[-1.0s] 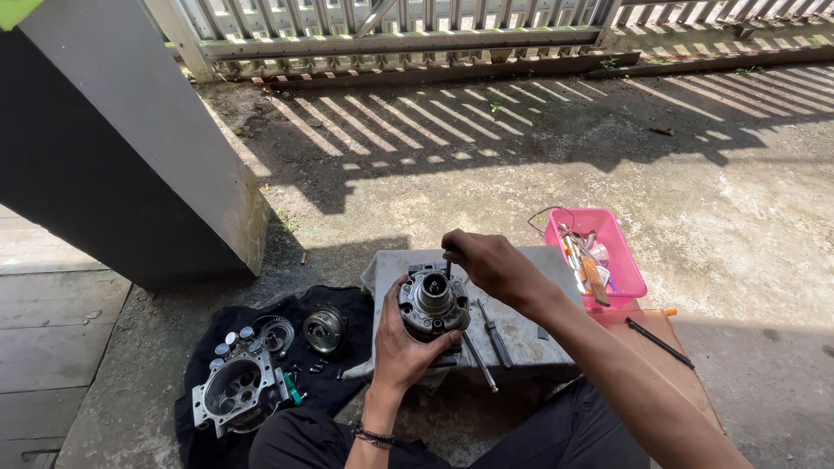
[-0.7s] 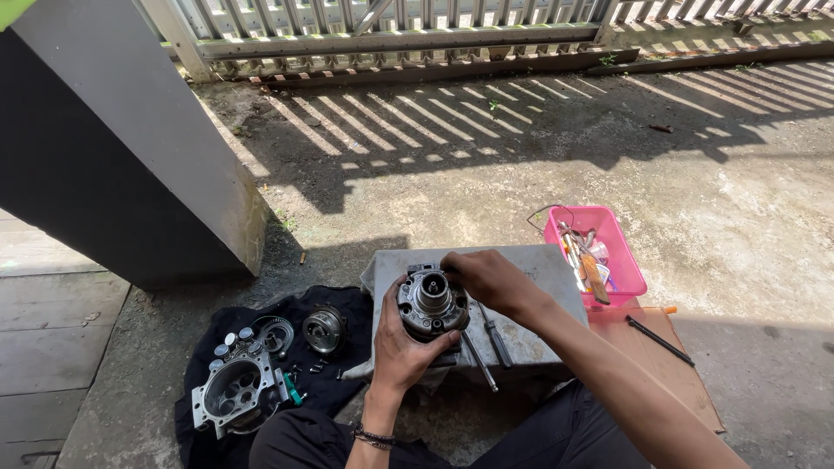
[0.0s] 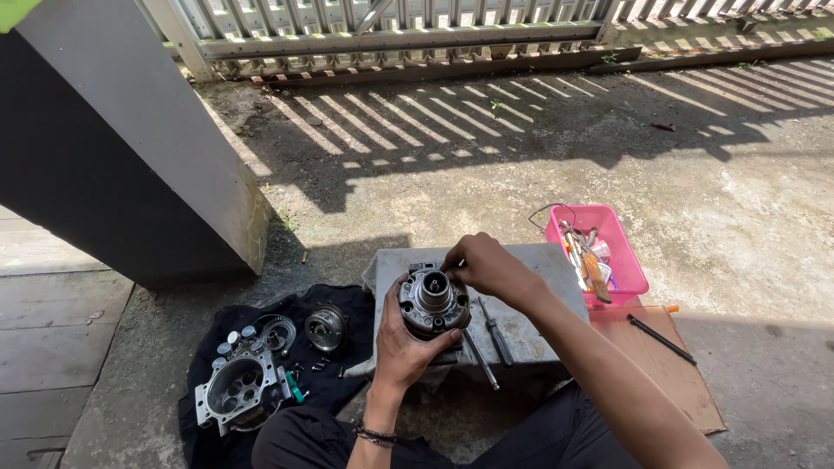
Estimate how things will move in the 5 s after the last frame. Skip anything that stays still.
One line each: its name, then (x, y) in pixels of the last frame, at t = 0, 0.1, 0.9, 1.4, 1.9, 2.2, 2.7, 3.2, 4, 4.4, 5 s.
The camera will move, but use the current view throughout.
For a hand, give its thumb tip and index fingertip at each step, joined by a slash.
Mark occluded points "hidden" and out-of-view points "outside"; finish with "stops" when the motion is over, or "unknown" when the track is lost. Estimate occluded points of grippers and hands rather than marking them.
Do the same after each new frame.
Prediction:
long dark bolt: hidden hidden hidden hidden (577, 338) (614, 335) (527, 326) (452, 301) (414, 246) (414, 250) (407, 258)
left hand: (463, 335)/(407, 276) (463, 336)/(407, 276) (446, 329)/(385, 281) (562, 418)/(565, 400) (588, 411)/(595, 405) (566, 400)/(569, 396) (542, 334)/(541, 310) (409, 299)/(421, 292) (406, 269)/(411, 264) (404, 272)/(413, 267) (425, 316)/(414, 267)
right hand: (456, 279)/(444, 269) (453, 279)/(444, 269) (608, 250)/(601, 250) (583, 346)/(587, 354) (565, 335)/(575, 340) (616, 320)/(618, 326) (537, 338)/(531, 353) (500, 309)/(492, 318) (414, 217)/(421, 222) (410, 225)/(417, 225) (405, 241)/(413, 242)

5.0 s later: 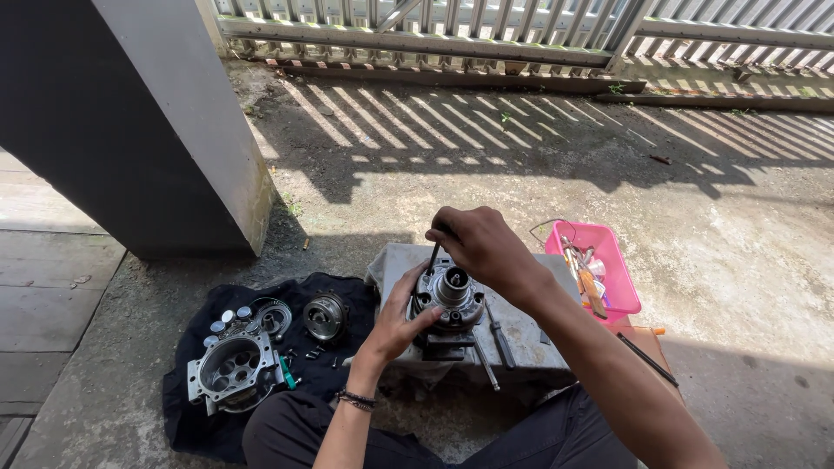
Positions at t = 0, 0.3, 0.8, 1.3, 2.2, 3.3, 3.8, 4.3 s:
long dark bolt: (434, 254) (438, 254) (428, 258) hidden hidden (452, 262) stops
long black bolt: (648, 360) (648, 360) (648, 360) (648, 360) (648, 360) (651, 358) (649, 366) (623, 372)
left hand: (440, 314)/(429, 265) (471, 335)/(433, 264) (471, 335)/(434, 268) (472, 334)/(436, 268) (472, 333)/(436, 271) (468, 328)/(442, 270) (431, 328)/(398, 276) (402, 320)/(403, 281)
right hand: (432, 237)/(439, 239) (438, 236)/(446, 239) (427, 258)/(429, 255) (427, 269)/(432, 268) (426, 273)/(430, 269) (645, 350)/(644, 347) (638, 367)/(640, 354) (623, 379)/(629, 378)

